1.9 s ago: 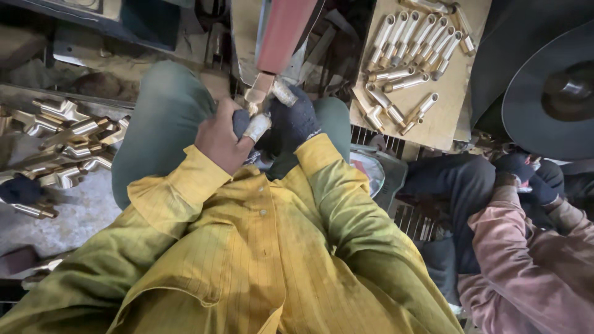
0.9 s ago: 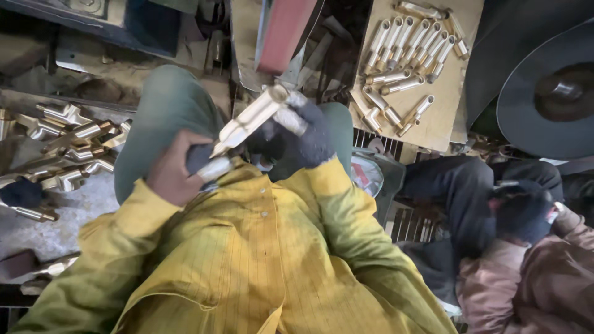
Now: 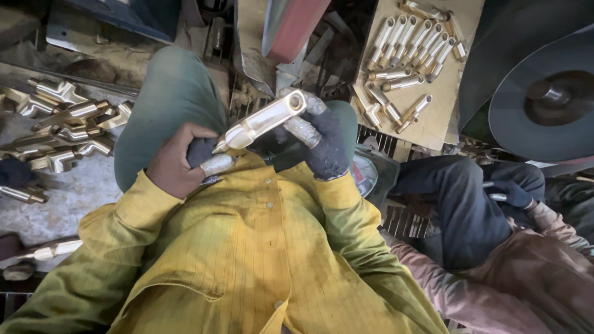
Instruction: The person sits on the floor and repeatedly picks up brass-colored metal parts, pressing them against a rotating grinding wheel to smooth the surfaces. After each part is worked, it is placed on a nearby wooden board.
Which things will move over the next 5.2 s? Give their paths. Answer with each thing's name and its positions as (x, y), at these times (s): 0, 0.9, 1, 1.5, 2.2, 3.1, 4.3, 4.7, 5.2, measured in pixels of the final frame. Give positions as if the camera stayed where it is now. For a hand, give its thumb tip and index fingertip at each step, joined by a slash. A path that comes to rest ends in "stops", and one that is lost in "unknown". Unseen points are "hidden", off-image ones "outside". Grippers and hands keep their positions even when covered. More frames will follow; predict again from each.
brass faucet body: (262, 121) (270, 120) (270, 118) (267, 91) (263, 137) (432, 105) (401, 112) stops
left hand: (229, 164)/(211, 136) (244, 175)/(227, 146) (245, 175)/(229, 145) (272, 127)/(251, 108) (226, 148)/(227, 126) (221, 132)/(207, 113) (131, 213)/(118, 205) (148, 219)/(137, 209) (152, 218)/(142, 206)
right hand: (290, 122)/(286, 97) (294, 113)/(288, 90) (294, 109)/(285, 89) (287, 83)/(274, 80) (310, 134)/(288, 127) (419, 121)/(432, 115) (252, 146)/(251, 134) stops

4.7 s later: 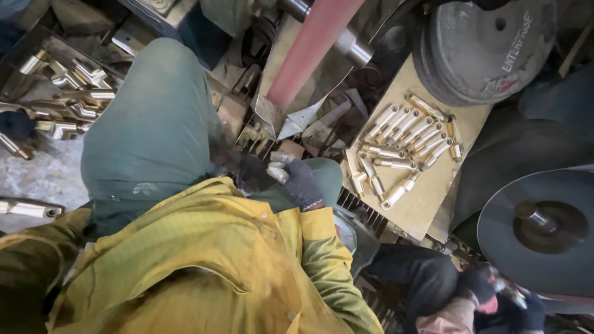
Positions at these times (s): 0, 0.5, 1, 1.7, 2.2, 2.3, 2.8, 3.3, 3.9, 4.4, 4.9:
brass faucet body: hidden hidden hidden (119, 232) (120, 214) (121, 203) (145, 133) (307, 159) (309, 157) (325, 150) (317, 130)
left hand: (143, 208)/(136, 195) (148, 208)/(143, 193) (144, 208)/(146, 193) (89, 251)/(83, 239) (118, 232)/(113, 224) (123, 222)/(117, 216) (145, 143)/(144, 124) (268, 148)/(266, 123) (270, 139)/(283, 112) (291, 137)/(298, 121) (298, 120)/(295, 113)
right hand: (273, 173)/(276, 163) (276, 171)/(278, 162) (286, 167)/(288, 155) (280, 167)/(280, 163) (283, 169)/(283, 165) (283, 170)/(283, 166) (261, 161)/(262, 146) (290, 184)/(299, 167) (300, 187)/(315, 161) (337, 177)/(348, 156) (339, 147)/(335, 142)

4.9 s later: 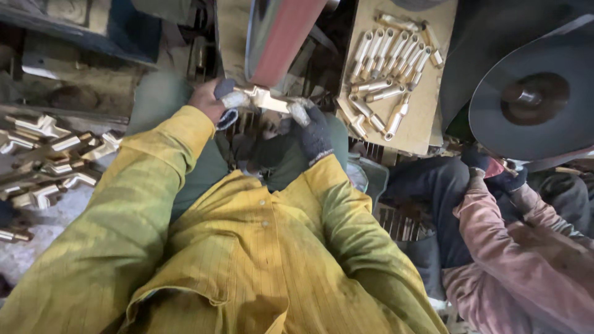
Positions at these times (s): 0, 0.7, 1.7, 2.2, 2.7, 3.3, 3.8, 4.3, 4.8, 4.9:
brass faucet body: (267, 100) (266, 98) (263, 99) (281, 129) (281, 131) (266, 107) (254, 97) (251, 92) (275, 119) (275, 123)
left hand: (243, 98)/(239, 90) (239, 96)/(234, 84) (240, 95)/(231, 82) (247, 143)/(241, 106) (243, 143)/(235, 112) (227, 103)/(223, 91) (223, 86)/(219, 79) (220, 81)/(221, 73) (229, 129)/(228, 102) (231, 134)/(231, 106)
right hand: (296, 110)/(291, 104) (293, 105)/(288, 100) (289, 102)/(284, 100) (309, 149)/(313, 115) (306, 151)/(311, 117) (295, 119)/(292, 107) (286, 107)/(282, 105) (284, 101)/(276, 101) (312, 135)/(315, 107) (313, 143)/(317, 108)

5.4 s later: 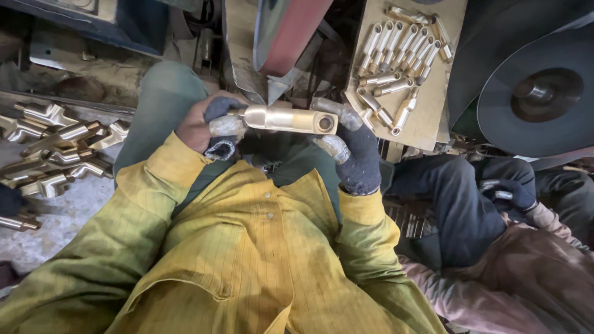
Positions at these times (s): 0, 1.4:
brass faucet body: (284, 120) (264, 85)
left hand: (234, 122)/(241, 103) (226, 73)/(229, 63)
right hand: (321, 138)/(324, 107) (294, 99)/(287, 98)

